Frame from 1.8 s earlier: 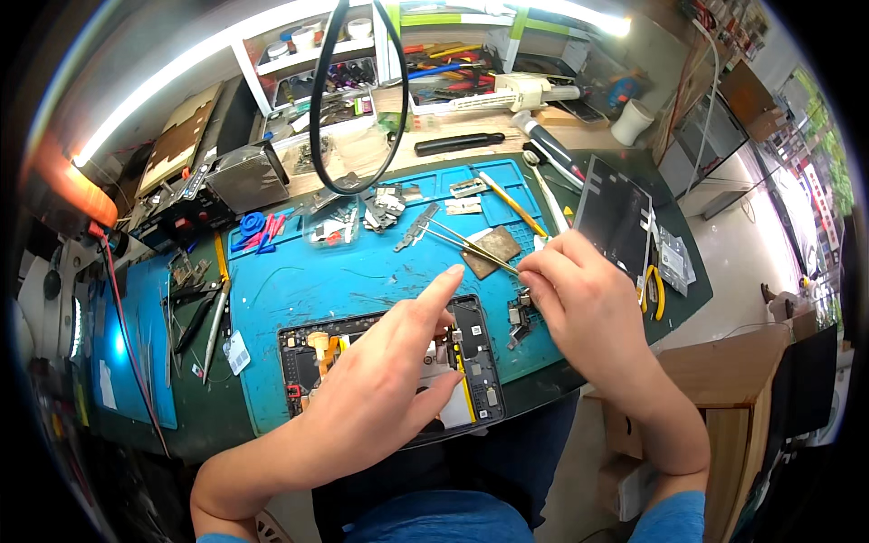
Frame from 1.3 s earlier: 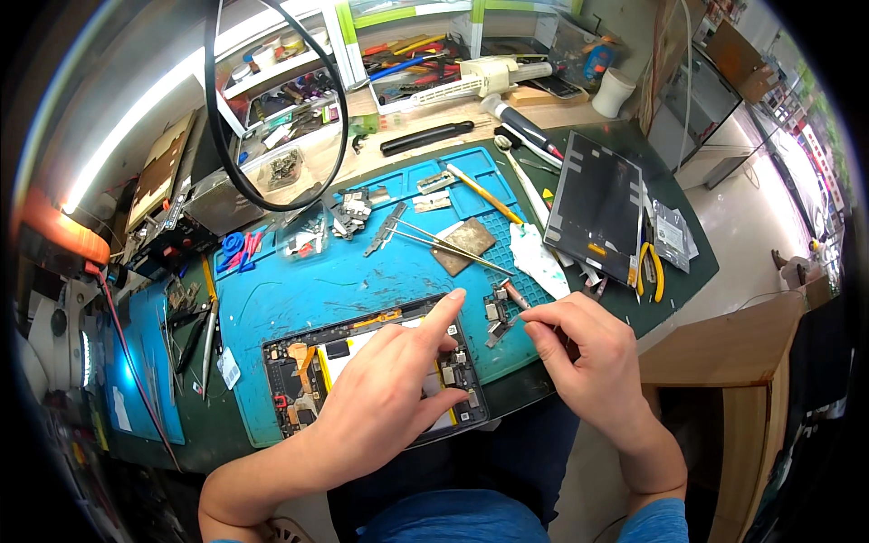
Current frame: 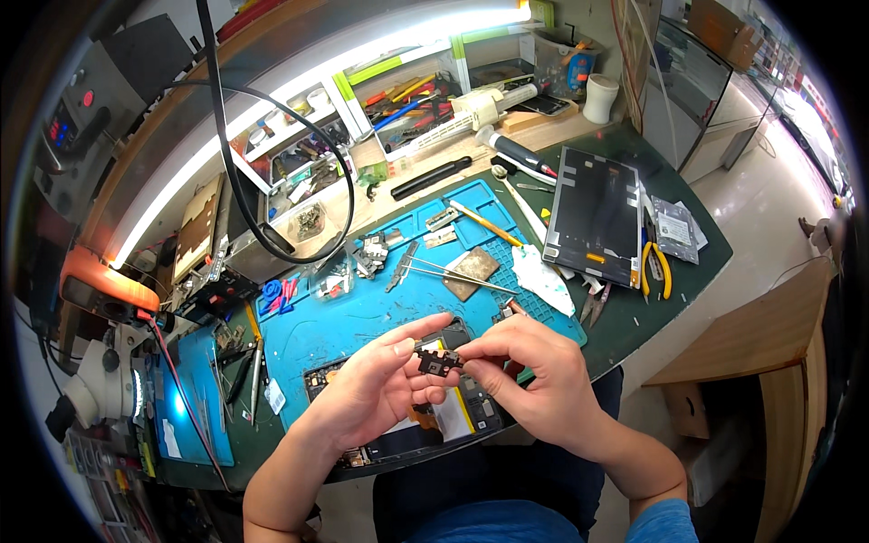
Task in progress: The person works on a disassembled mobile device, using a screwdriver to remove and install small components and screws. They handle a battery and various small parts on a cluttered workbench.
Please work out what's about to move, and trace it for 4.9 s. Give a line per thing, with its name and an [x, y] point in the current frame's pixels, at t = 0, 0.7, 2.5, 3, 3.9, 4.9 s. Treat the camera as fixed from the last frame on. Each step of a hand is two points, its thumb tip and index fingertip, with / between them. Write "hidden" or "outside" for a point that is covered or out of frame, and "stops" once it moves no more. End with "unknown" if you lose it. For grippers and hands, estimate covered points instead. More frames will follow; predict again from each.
small black circuit board with metal connectors: [437, 361] [444, 360] [447, 378] [446, 400] [443, 377] [441, 362]
left hand: [409, 340]/[445, 319] [411, 335]/[452, 325] [426, 380]/[453, 315] [420, 425]/[445, 303] [425, 401]/[438, 289] [439, 386]/[421, 291]
right hand: [471, 368]/[466, 350] [473, 366]/[469, 352] [482, 374]/[475, 358] [476, 396]/[470, 378] [513, 346]/[507, 327] [515, 332]/[510, 307]

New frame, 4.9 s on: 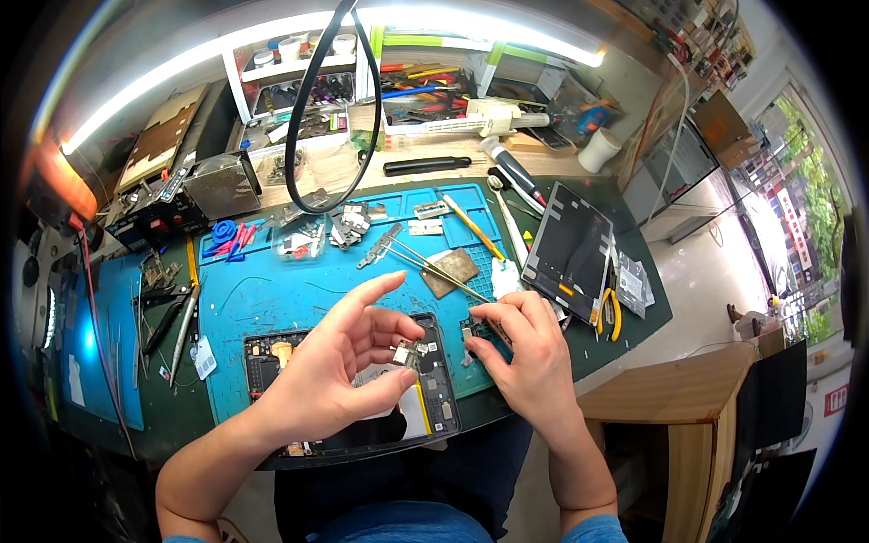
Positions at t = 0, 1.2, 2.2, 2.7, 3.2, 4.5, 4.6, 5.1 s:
small black circuit board with metal connectors: [409, 356] [411, 353] [422, 368] [418, 372] [426, 382] stops
left hand: [405, 381]/[399, 276] [409, 386]/[404, 270] [408, 393]/[429, 294] [415, 404]/[419, 295] [421, 413]/[433, 307] [421, 400]/[434, 312] [418, 397]/[435, 313] [416, 392]/[439, 317]
right hand: [475, 339]/[479, 314] [462, 364]/[470, 330] [435, 389]/[443, 371] [368, 462]/[371, 434] [381, 463]/[385, 445] [396, 459]/[385, 444] [395, 458]/[384, 445] [412, 440]/[437, 398]

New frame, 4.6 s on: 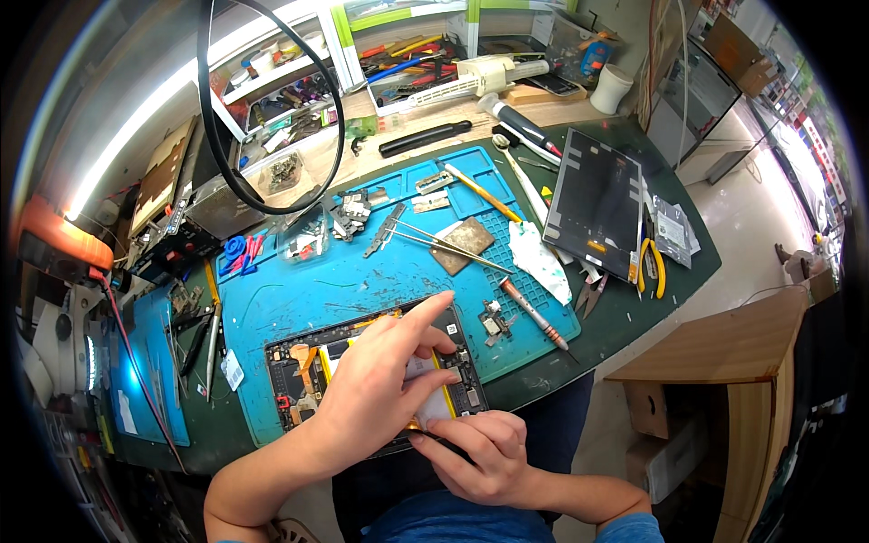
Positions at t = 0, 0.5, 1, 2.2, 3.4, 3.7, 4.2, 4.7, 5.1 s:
left hand: [446, 383]/[449, 293] [444, 378]/[454, 296] [442, 375]/[448, 290] [437, 371]/[473, 312] [414, 384]/[435, 366] [415, 383]/[437, 364] [410, 414]/[406, 374] [379, 401]/[397, 390] [387, 400]/[397, 390]
right hand: [431, 448]/[415, 436] [441, 430]/[465, 383] [445, 428]/[467, 380] [474, 394]/[475, 373] [472, 399]/[471, 376] [468, 420]/[474, 391] [440, 443]/[430, 429] [431, 483]/[420, 452] [437, 481]/[423, 451]

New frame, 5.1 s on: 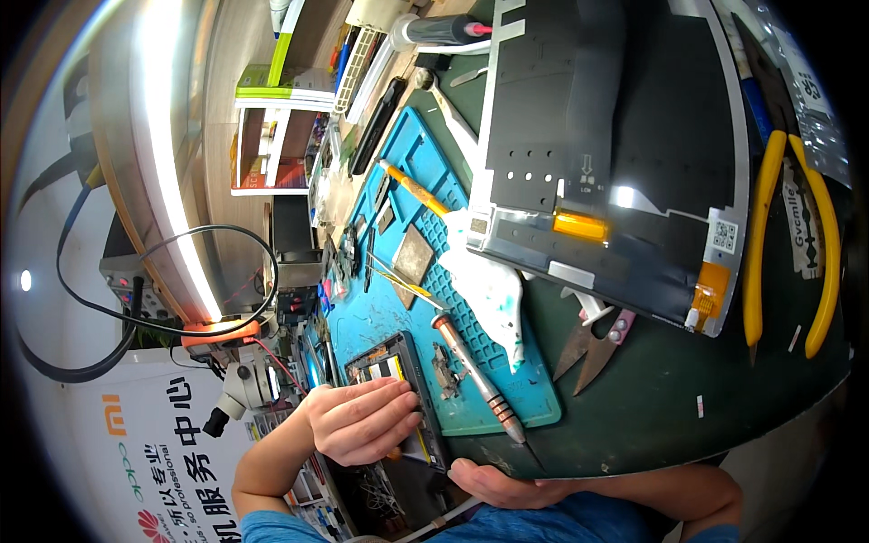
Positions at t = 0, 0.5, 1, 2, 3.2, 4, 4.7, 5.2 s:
small black circuit board with metal connectors: hidden hidden hidden hidden [446, 406] [461, 401] [466, 400] [449, 406]
left hand: [399, 420]/[411, 412] [419, 429]/[415, 412] [421, 426]/[413, 408] [414, 429]/[418, 408] [454, 415]/[427, 395] [451, 420]/[421, 403] [460, 421]/[419, 402] [461, 422]/[423, 404]
right hand: [484, 488]/[461, 461] [489, 483]/[463, 464] [486, 476]/[459, 465] [481, 480]/[455, 469] [521, 464]/[489, 447] [513, 440]/[477, 411] [516, 438]/[480, 409] [517, 446]/[484, 424]

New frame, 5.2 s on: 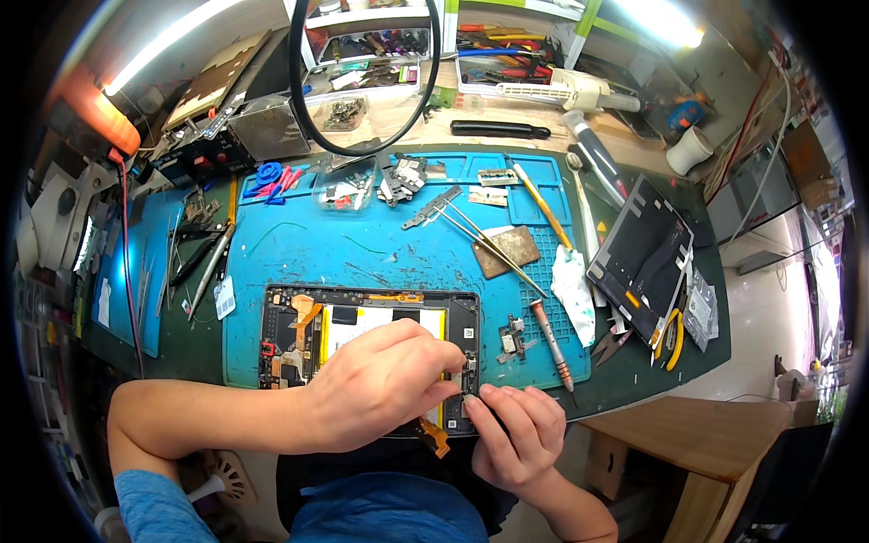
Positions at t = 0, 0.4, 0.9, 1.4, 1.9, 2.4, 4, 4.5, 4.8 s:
black ribbon cable with orange connector: [422, 429] [422, 429] [406, 430] [401, 425] [427, 428] [430, 437] hidden [444, 437] [438, 438]
left hand: [447, 392]/[450, 366] [453, 391]/[458, 357] [428, 383]/[464, 335] [423, 378]/[460, 322] [420, 410]/[470, 354] [417, 413]/[470, 362] [422, 438]/[472, 369] [433, 437]/[463, 374] [423, 438]/[465, 374]
right hand: [485, 419]/[469, 397] [490, 416]/[468, 375] [505, 430]/[466, 385] [489, 415]/[465, 381] [491, 416]/[466, 380] [489, 414]/[468, 382] [497, 377]/[471, 345] [506, 389]/[473, 349] [509, 388]/[476, 348]

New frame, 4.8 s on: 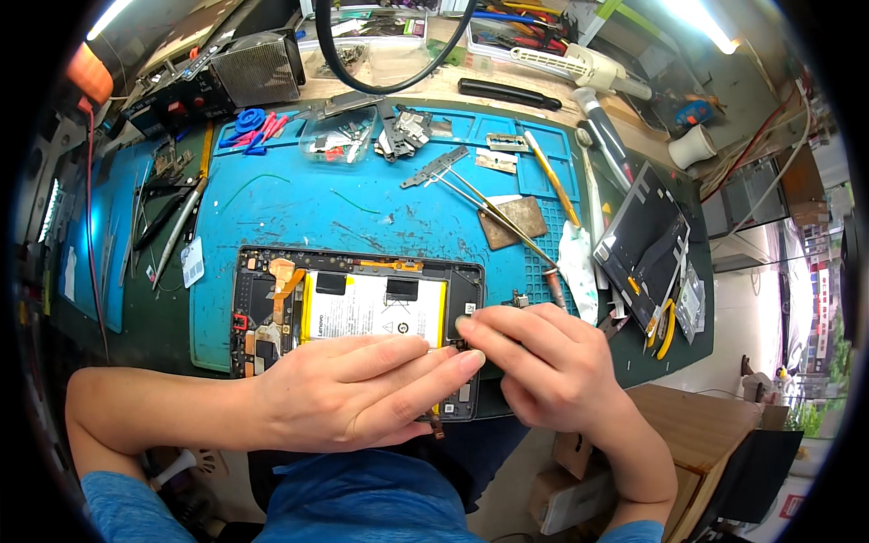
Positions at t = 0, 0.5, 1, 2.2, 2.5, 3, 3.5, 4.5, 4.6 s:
black ribbon cable with orange connector: [434, 425] [444, 425] [435, 419] [398, 398] [398, 398] hidden hidden hidden hidden
left hand: [413, 421]/[468, 355] [431, 417]/[479, 363] [417, 418]/[466, 360] [418, 421]/[473, 292] [373, 410]/[398, 351] [424, 427]/[446, 364] [427, 415]/[439, 363] [411, 420]/[447, 361] [409, 420]/[446, 361]
right hand: [505, 368]/[475, 326] [492, 404]/[467, 368] [495, 397]/[466, 361] [566, 329]/[565, 301] [532, 374]/[530, 349] [478, 393]/[475, 366] [451, 405]/[468, 368] [464, 398]/[467, 371] [465, 398]/[465, 372]

